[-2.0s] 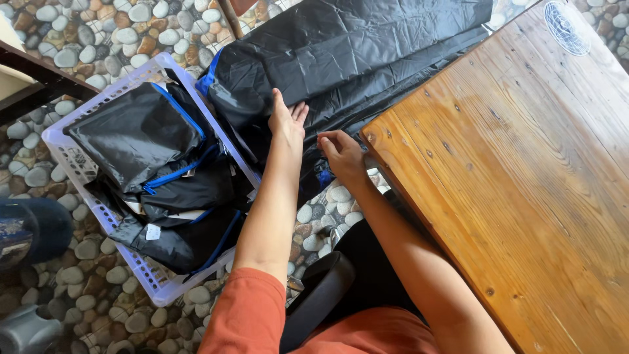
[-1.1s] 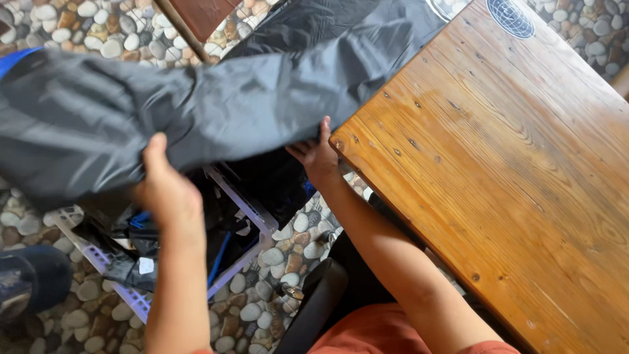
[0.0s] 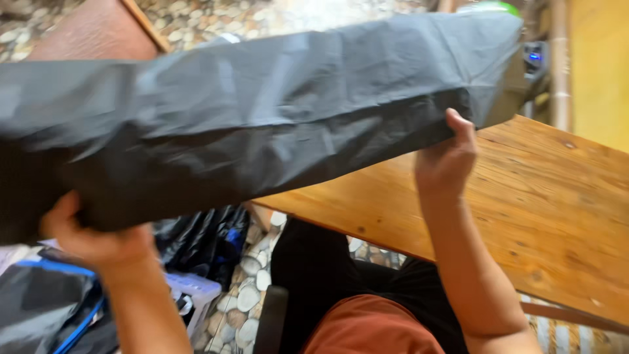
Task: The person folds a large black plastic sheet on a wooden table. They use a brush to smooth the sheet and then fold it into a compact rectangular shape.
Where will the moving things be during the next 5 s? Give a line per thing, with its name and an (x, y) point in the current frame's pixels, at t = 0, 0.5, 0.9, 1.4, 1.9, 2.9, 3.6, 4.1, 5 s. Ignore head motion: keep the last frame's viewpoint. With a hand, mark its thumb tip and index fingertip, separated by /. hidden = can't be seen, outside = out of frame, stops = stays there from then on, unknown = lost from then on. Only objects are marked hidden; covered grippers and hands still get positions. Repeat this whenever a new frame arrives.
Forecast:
black plastic sheet with blue trim: (260, 123) (462, 147) (512, 156) (497, 152) (495, 155) (491, 163) (487, 157) (489, 166) (477, 172)
feather duster with orange handle: hidden outside outside (579, 172) (596, 195) (492, 182) outside outside outside
left hand: (114, 200)/(85, 203) (340, 120)/(347, 115) (402, 149)/(400, 173) (387, 98)/(370, 78) (352, 90)/(334, 79) (323, 64)/(321, 80) (336, 89)/(321, 74) (367, 78)/(337, 62) (382, 93)/(364, 92)
right hand: (450, 113)/(452, 112) outside outside (544, 226)/(570, 213) (565, 270)/(578, 247) (473, 258)/(484, 228) outside unknown

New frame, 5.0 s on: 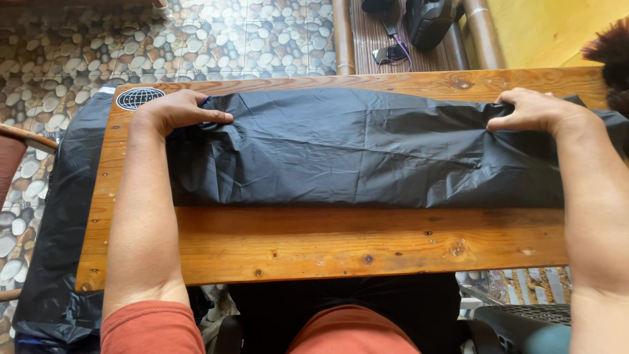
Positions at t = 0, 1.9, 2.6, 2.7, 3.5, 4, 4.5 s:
black plastic sheet with blue trim: (388, 149) (380, 144) (382, 141) (376, 144) (374, 145) (379, 147) (391, 146)
feather duster with orange handle: (617, 79) outside (344, 167) (457, 152) outside outside outside
left hand: (234, 119)/(225, 119) (237, 186)/(216, 144) (229, 178)/(213, 147) (227, 177)/(211, 148) (233, 175)/(226, 140) (237, 125)/(255, 111) (237, 88)/(250, 71)
right hand: (489, 128)/(495, 106) (625, 133)/outside (396, 231)/(392, 199) (477, 219)/(480, 197) (580, 204)/(585, 197) (580, 184)/(618, 172) (475, 142)/(501, 99)

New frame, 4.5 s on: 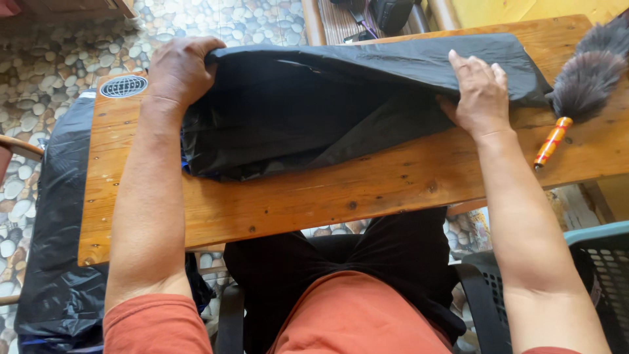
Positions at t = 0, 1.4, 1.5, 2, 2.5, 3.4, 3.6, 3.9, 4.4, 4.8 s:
black plastic sheet with blue trim: (359, 98) (345, 126) (348, 123) (340, 124) (331, 121) (348, 115) (337, 122) (330, 123) (338, 119) (345, 118)
feather duster with orange handle: (585, 87) (585, 87) (585, 87) (556, 103) (530, 118) (298, 124) (379, 117) (473, 103) (442, 108) (264, 141)
left hand: (213, 62)/(224, 46) (241, 73)/(220, 43) (241, 102)/(227, 74) (163, 155)/(147, 129) (177, 186)/(150, 159) (221, 113)/(195, 74) (239, 119)/(222, 92) (238, 120)/(222, 95) (220, 102)/(210, 86) (169, 55)/(180, 58)
right hand: (437, 96)/(453, 52) (438, 77)/(450, 63) (440, 76)/(451, 61) unknown

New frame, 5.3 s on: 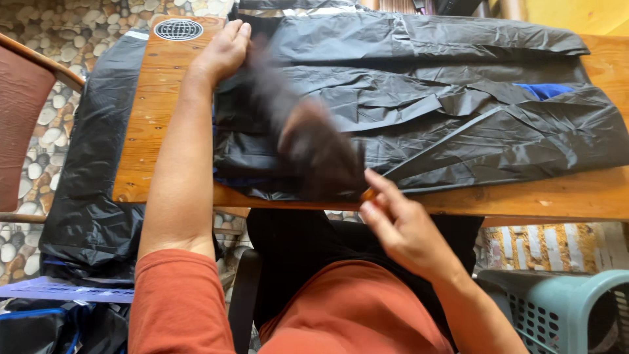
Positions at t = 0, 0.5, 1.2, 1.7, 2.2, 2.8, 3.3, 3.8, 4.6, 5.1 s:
black plastic sheet with blue trim: (408, 108) (395, 107) (402, 110) (388, 111) (398, 103) (397, 104) (375, 105) (385, 107) (411, 99) (381, 105)
feather duster with orange handle: (307, 133) (596, 104) (344, 91) outside outside hidden hidden hidden outside outside
left hand: (247, 25)/(244, 22) (280, 68)/(269, 55) (243, 48)/(237, 37) (268, 70)/(260, 56) (264, 72)/(263, 60) (193, 121)/(185, 95) (252, 199)/(264, 166) (183, 177)/(190, 129) (306, 87)/(296, 72) (186, 60)/(227, 89)
right hand: (365, 211)/(364, 171) (540, 156)/(561, 146) (365, 165)/(361, 131) outside (612, 120)/(616, 96) (479, 83)/(485, 47) (392, 80)/(392, 55) (425, 158)/(411, 108) (446, 174)/(424, 153) (470, 125)/(473, 136)

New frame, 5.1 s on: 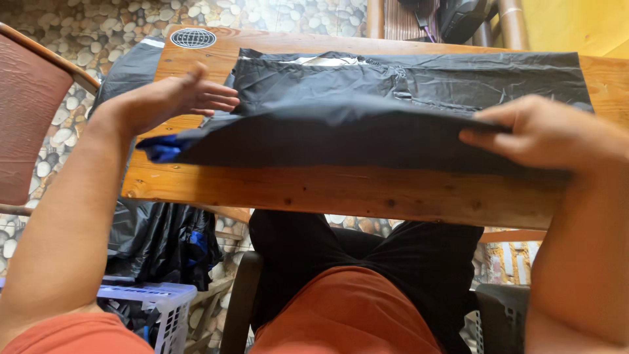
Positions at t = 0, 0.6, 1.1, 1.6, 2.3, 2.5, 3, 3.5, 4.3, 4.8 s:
black plastic sheet with blue trim: (383, 118) (403, 83) (412, 94) (403, 90) (388, 92) (391, 92) (393, 95) (392, 93) stops
left hand: (204, 71)/(239, 99) (219, 72)/(219, 67) (225, 76)/(214, 71) (271, 74)/(247, 54) (292, 37)/(269, 27) (298, 40)/(270, 26) (277, 46)/(265, 45) (273, 52)/(282, 38) (257, 82)/(239, 63) (252, 81)/(232, 65)
right hand: (468, 140)/(471, 151) (433, 42)/(455, 37) (485, 48)/(503, 50) (541, 82)/(565, 74) (591, 96)/(595, 105) (603, 81)/(609, 79) (573, 83)/(589, 94) (520, 71)/(525, 58) (556, 71)/(566, 63) unknown

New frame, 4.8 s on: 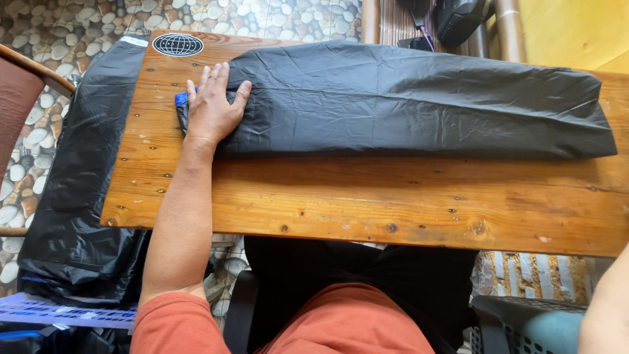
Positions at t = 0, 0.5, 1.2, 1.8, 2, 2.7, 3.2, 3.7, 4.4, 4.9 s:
black plastic sheet with blue trim: (393, 101) (390, 98) (396, 101) (392, 101) (402, 100) (398, 111) (396, 105) (401, 121) (400, 112) (397, 112)
feather duster with orange handle: hidden (611, 176) (324, 132) (501, 126) (294, 150) outside outside outside hidden hidden
left hand: (248, 85)/(226, 65) (207, 71)/(202, 68) (197, 62)/(199, 70) (206, 68)/(200, 70) (210, 76)/(200, 77) (229, 58)/(207, 50) (300, 64)/(288, 45) (290, 75)/(278, 63) (292, 56)/(276, 45) (293, 70)/(272, 11)

